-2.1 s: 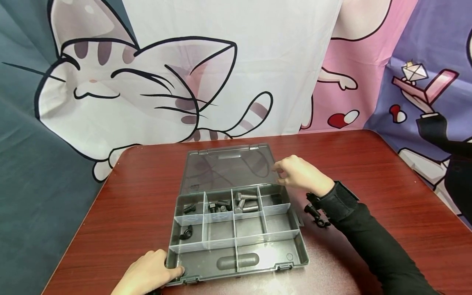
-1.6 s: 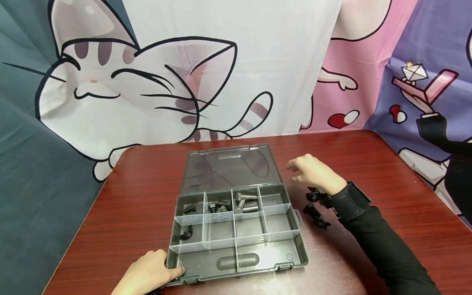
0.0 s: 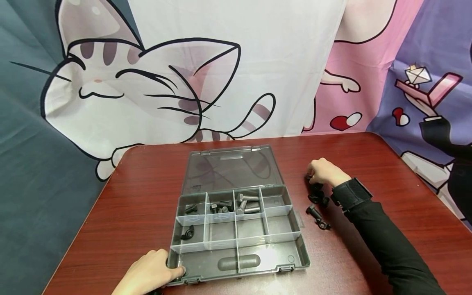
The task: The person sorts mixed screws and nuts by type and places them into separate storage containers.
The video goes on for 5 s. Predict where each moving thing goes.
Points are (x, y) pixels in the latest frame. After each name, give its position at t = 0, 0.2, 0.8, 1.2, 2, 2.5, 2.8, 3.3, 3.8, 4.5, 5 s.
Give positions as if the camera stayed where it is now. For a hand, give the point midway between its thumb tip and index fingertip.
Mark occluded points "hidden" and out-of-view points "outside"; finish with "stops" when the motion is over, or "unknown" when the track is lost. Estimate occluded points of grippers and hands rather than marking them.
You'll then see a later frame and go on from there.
black wing nut: (309, 178) (309, 178) (309, 176) (310, 173) (299, 172) (288, 174) (279, 174) (263, 177) (253, 183) (238, 190) (221, 197)
right hand: (304, 178) (305, 179) (308, 178) (305, 173) (295, 173) (287, 174) (278, 175) (264, 177) (253, 179) (238, 184) (223, 194)

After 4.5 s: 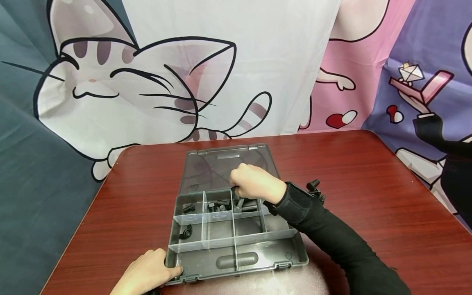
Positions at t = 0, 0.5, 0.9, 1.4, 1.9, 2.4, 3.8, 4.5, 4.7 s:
black wing nut: (235, 188) (219, 196) (210, 206) (193, 212) (184, 221) (197, 235) stops
right hand: (235, 183) (220, 193) (212, 202) (196, 212) (186, 218) (175, 225) (210, 198) (236, 183) (244, 182)

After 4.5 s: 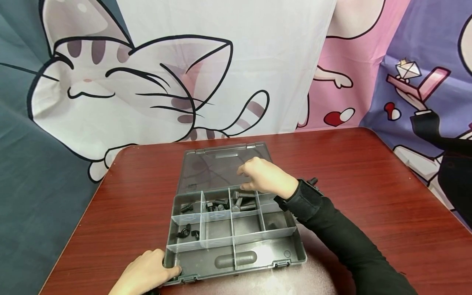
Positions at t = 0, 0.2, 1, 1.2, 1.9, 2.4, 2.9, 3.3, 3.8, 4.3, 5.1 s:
black hex bolt: (312, 181) (312, 181) (312, 181) (312, 181) (312, 181) (308, 182) (307, 181) (305, 178) (295, 174) (282, 173) (263, 178)
right hand: (234, 183) (242, 181) (272, 175) (279, 174) (301, 176) (304, 183) (305, 184) (303, 181) (294, 179) (283, 178) (261, 181)

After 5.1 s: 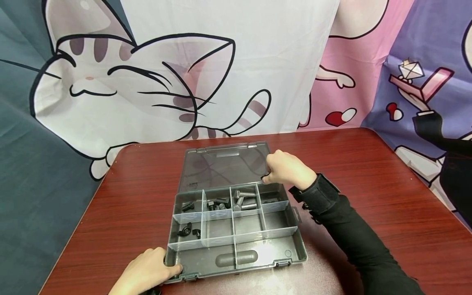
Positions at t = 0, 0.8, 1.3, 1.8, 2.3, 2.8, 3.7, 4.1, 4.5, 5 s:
black hex bolt: (265, 177) (241, 181) (231, 186) (220, 193) (211, 203) stops
right hand: (263, 181) (241, 183) (230, 187) (218, 192) (210, 196) (209, 195) (230, 185) (242, 181) (251, 178) (266, 176)

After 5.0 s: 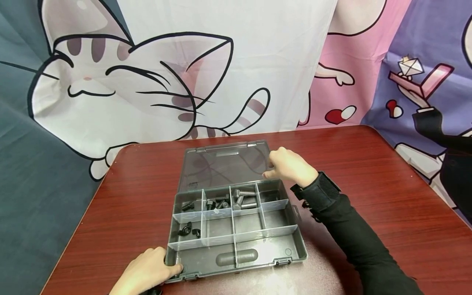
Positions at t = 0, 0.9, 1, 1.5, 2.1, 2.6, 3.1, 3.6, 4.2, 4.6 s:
small black screw: (313, 188) (313, 188) (313, 188) (313, 188) (313, 188) (311, 189) (311, 189) (311, 188) (307, 178) (297, 174)
right hand: (265, 175) (288, 175) (291, 176) (302, 181) (306, 185) (306, 187) (304, 185) (306, 184) (302, 177) (291, 174)

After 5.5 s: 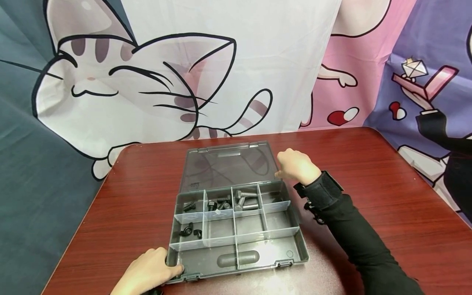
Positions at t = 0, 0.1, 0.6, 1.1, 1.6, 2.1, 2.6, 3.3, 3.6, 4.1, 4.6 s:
small black screw: (280, 174) (277, 173) (265, 174) (252, 177) (238, 181) (226, 186) (210, 193) (191, 201) (188, 204) (194, 209) (194, 209)
right hand: (274, 173) (272, 174) (260, 174) (246, 177) (232, 181) (221, 186) (205, 191) (187, 200) stops

